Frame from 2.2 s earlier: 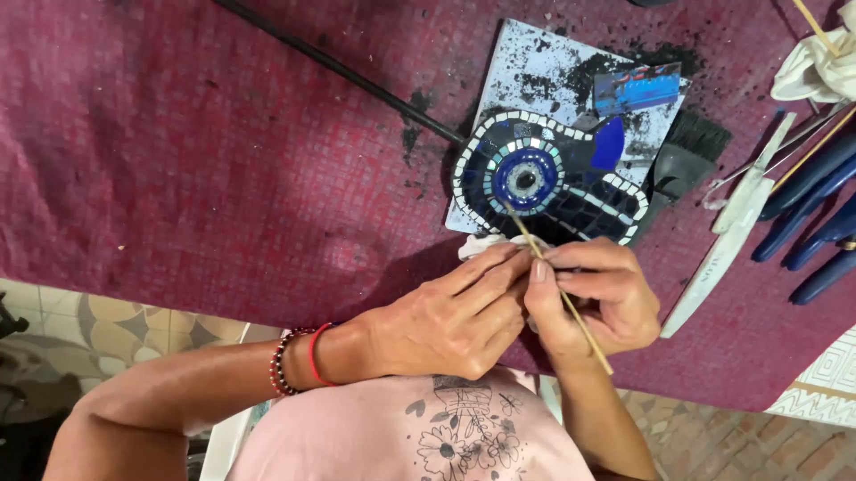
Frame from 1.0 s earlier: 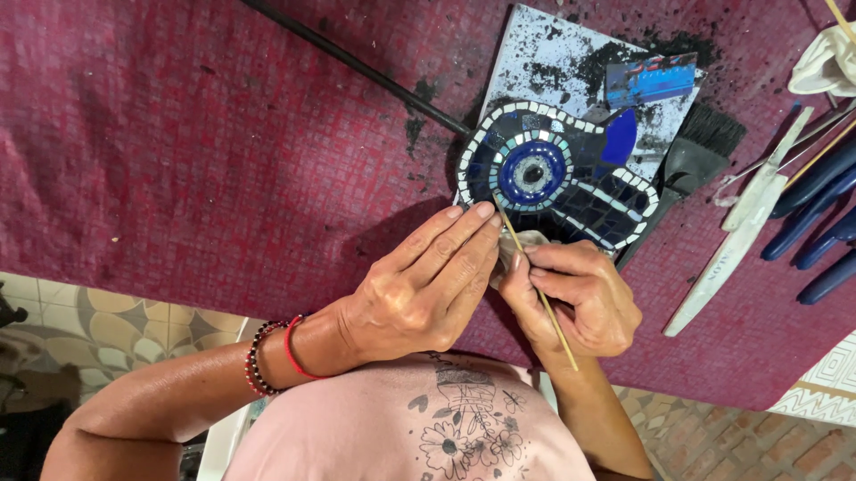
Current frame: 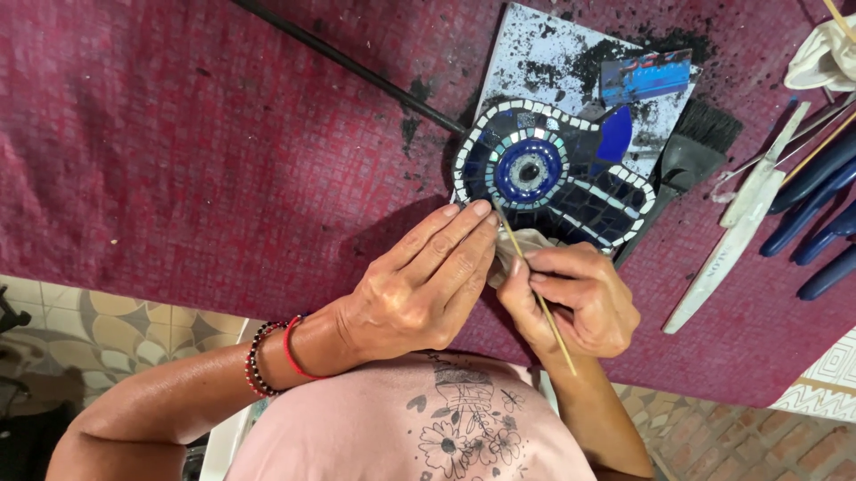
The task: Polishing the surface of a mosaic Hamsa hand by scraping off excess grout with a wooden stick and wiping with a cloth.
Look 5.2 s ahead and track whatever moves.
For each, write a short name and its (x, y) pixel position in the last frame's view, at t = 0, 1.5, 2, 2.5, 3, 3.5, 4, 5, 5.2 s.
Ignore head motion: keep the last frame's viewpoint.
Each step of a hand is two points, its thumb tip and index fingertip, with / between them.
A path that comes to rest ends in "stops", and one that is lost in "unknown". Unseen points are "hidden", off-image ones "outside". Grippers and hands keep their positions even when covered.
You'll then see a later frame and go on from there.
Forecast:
thin wooden stick: (535, 289) (533, 291) (532, 280) (546, 295) (567, 296) (550, 294) (551, 290) (560, 296) (565, 297)
left hand: (477, 275)/(498, 237) (479, 277)/(499, 239) (477, 278)/(496, 242) (489, 270)/(502, 241) (507, 263)/(508, 235) stops
right hand: (509, 253)/(535, 287) (511, 253)/(534, 285) (504, 247)/(529, 276) (524, 261)/(547, 291) (554, 259)/(570, 291) (529, 257)/(551, 294) (531, 256)/(551, 291) (544, 256)/(563, 297) (547, 256)/(570, 299)

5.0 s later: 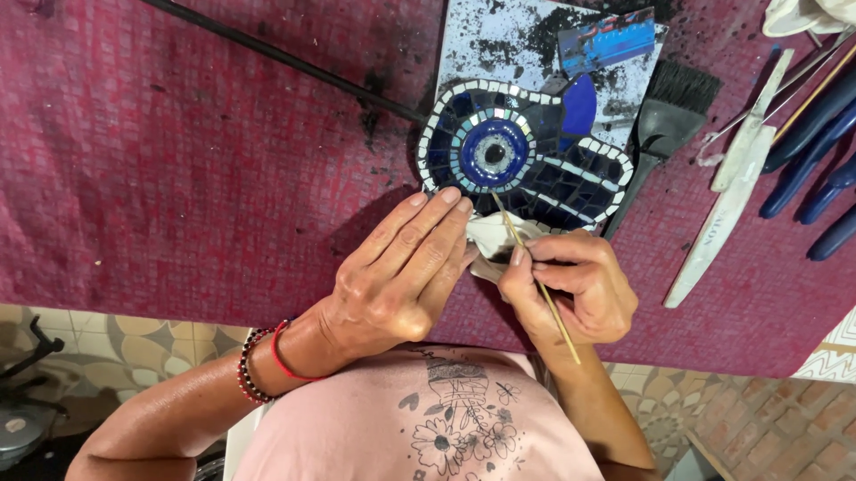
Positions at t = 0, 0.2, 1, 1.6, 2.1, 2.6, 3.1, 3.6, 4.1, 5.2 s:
thin wooden stick: (536, 278) (541, 279) (548, 280) (557, 274) (554, 277) (556, 281) (567, 261) (558, 268) (553, 274) (561, 274)
right hand: (517, 239)/(539, 279) (521, 238)/(546, 281) (529, 240)/(554, 280) (543, 234)/(558, 267) (533, 240)/(560, 275) (536, 245)/(562, 278) (549, 225)/(574, 264) (539, 236)/(565, 269) (529, 241)/(555, 274) (544, 239)/(565, 272)

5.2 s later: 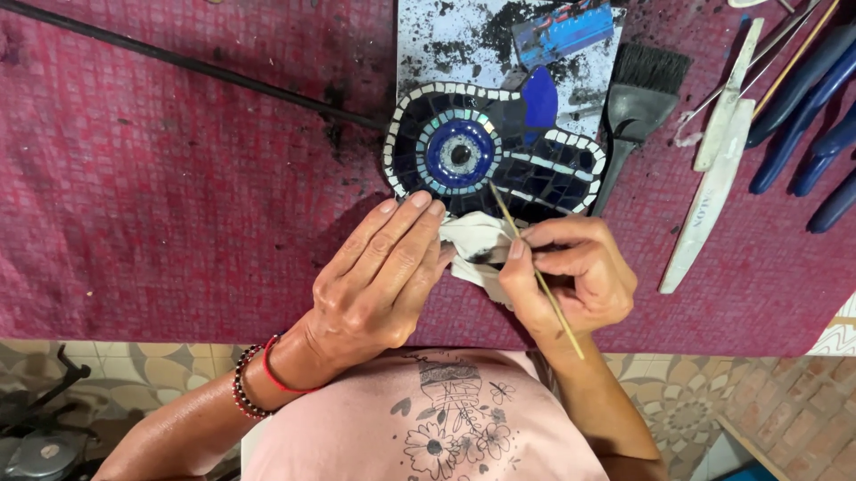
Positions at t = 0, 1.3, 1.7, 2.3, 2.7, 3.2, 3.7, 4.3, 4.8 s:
thin wooden stick: (536, 270) (524, 269) (513, 239) (511, 237) (511, 229) (513, 247) (508, 227) (516, 217) (516, 211)
left hand: (452, 253)/(444, 233) (462, 253)/(450, 239) (473, 259)/(463, 234) (474, 255)/(463, 228) (479, 260)/(465, 223) (470, 252)/(464, 222) (477, 259)/(463, 224) stops
right hand: (516, 236)/(540, 268) (505, 245)/(530, 270) (495, 200)/(515, 235) (504, 196)/(516, 239) (495, 195)/(514, 233) (505, 202)/(516, 243) (496, 187)/(512, 226) (497, 180)/(517, 217) (500, 171)/(519, 214)

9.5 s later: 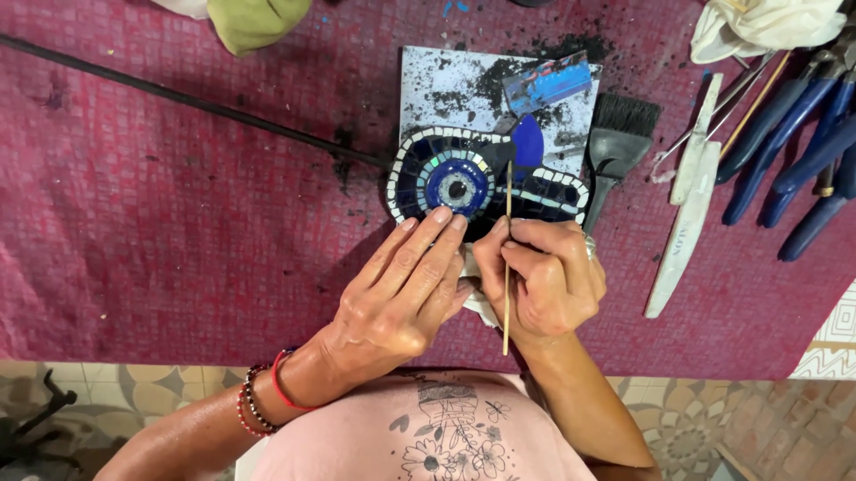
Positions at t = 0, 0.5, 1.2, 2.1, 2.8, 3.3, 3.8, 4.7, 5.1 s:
thin wooden stick: (508, 257) (501, 253) (483, 245) (473, 237) (511, 219) (512, 36) (432, 21) (430, 34) (428, 37)
left hand: (478, 285)/(460, 252) (471, 286)/(459, 252) (457, 290)/(456, 250) (451, 283)/(450, 260) (469, 283)/(452, 242) (447, 263)/(479, 204) (509, 300)/(485, 185) stops
right hand: (500, 217)/(509, 252) (484, 218)/(501, 252) (466, 210)/(483, 242) (458, 207)/(477, 240) (485, 179)/(510, 210) (477, 67)/(496, 11) (412, 57)/(423, 19) (408, 74)/(412, 56) (408, 72)/(415, 57)

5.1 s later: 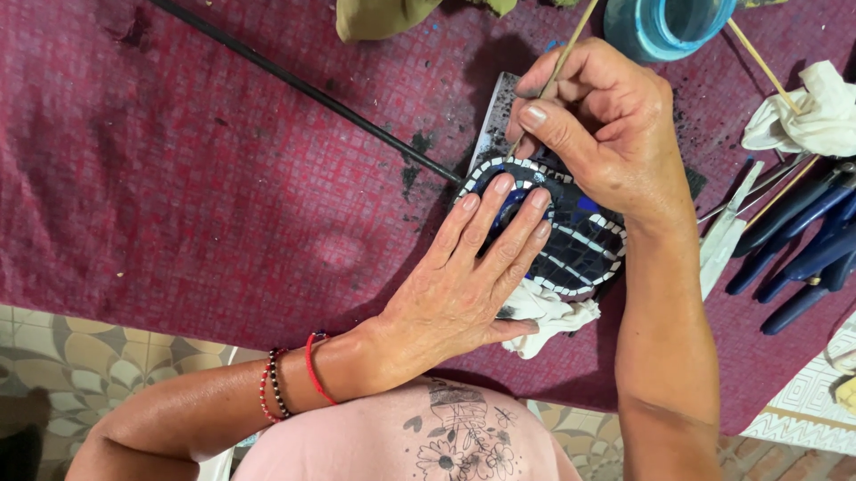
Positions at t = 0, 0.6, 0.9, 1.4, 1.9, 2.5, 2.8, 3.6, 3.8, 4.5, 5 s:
thin wooden stick: (552, 76) (553, 79) (554, 79) (556, 82) (565, 81) (560, 86) (565, 81) (570, 82) (568, 84) (601, 127) (553, 263)
left hand: (536, 330)/(550, 221) (536, 328)/(550, 223) (532, 330)/(549, 223) (532, 330)/(551, 224) (535, 329)/(550, 222) (533, 328)/(549, 223) (533, 328)/(549, 223) (536, 330)/(550, 222) (535, 330)/(552, 221) (535, 326)/(549, 238) (518, 312)/(500, 240)
right hand: (524, 103)/(530, 90) (525, 101)/(529, 91) (527, 101)/(531, 91) (531, 99)/(537, 98) (540, 98)/(545, 89) (526, 107)/(540, 102) (530, 104)/(544, 93) (540, 102)/(550, 94) (535, 102)/(547, 97) (561, 129)/(572, 106) (529, 222)/(550, 251)

